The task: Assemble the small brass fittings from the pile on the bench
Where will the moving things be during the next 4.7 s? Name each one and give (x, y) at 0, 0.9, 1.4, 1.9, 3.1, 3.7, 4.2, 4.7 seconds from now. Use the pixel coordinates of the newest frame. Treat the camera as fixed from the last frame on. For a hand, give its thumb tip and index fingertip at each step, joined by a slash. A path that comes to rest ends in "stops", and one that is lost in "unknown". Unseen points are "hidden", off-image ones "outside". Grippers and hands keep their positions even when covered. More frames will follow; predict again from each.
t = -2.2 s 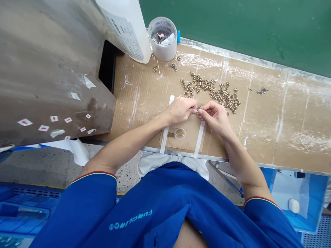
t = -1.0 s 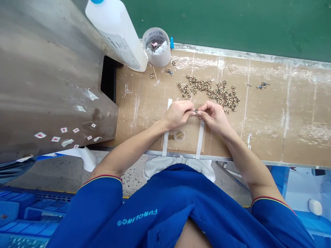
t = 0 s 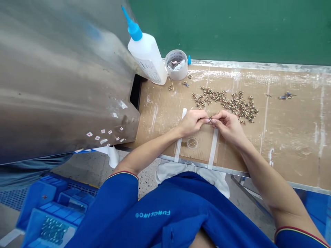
small blue-grey part: (209, 120) (209, 121) (210, 118) (209, 121) (295, 101) (295, 99) (292, 100) (292, 100)
small brass fitting: (210, 118) (210, 119) (212, 117) (211, 119) (294, 102) (293, 101) stops
right hand: (206, 120)/(213, 122) (207, 121)/(213, 124) (210, 118)/(214, 119) (208, 121)/(212, 123) (295, 94)/(297, 91) (296, 92)/(295, 92) (295, 92)/(293, 96) (293, 100)/(296, 98)

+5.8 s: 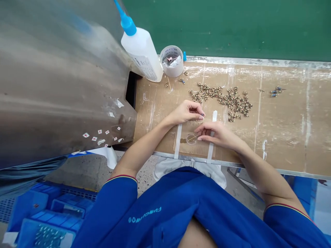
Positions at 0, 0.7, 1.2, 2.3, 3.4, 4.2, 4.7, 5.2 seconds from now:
wooden toothpick: (193, 138) (194, 140) (212, 116) (210, 114) (192, 139) stops
small brass fitting: hidden hidden hidden hidden hidden (230, 112) (211, 111) (207, 114)
right hand: (195, 139)/(194, 136) (194, 136)/(193, 141) (217, 111)/(214, 113) (212, 111)/(212, 113) (194, 138)/(191, 141) (231, 112)/(230, 114) (208, 113)/(211, 113) (204, 115)/(207, 117)

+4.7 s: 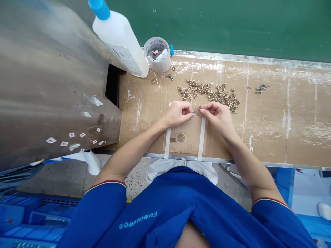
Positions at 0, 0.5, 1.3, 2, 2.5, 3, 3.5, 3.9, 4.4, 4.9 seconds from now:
small brass fitting: (200, 109) (196, 112) (194, 115) (196, 112) (195, 114) (196, 112) (195, 114) (195, 115) (195, 114) (195, 112)
right hand: (197, 111)/(199, 111) (193, 113)/(196, 115) (195, 117)/(196, 118) (194, 113)/(197, 114) (195, 117)/(197, 119) (195, 113)/(197, 114) (192, 116)/(196, 119) (193, 117)/(197, 120) (190, 116)/(197, 120) (192, 113)/(196, 115)

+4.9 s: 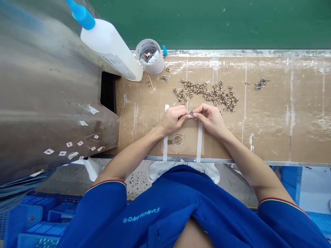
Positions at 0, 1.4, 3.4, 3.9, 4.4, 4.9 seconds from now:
small blue-grey part: (190, 114) (191, 116) (255, 88) (261, 88) (262, 86) (263, 85)
small brass fitting: (191, 113) (192, 115) (257, 86) (262, 85) (262, 84) (262, 83)
small blue-grey part: hidden hidden hidden outside (167, 122) (190, 109)
right hand: (188, 114)/(193, 115) (189, 117)/(194, 119) (258, 84)/(254, 88) (261, 84)/(262, 89) unknown

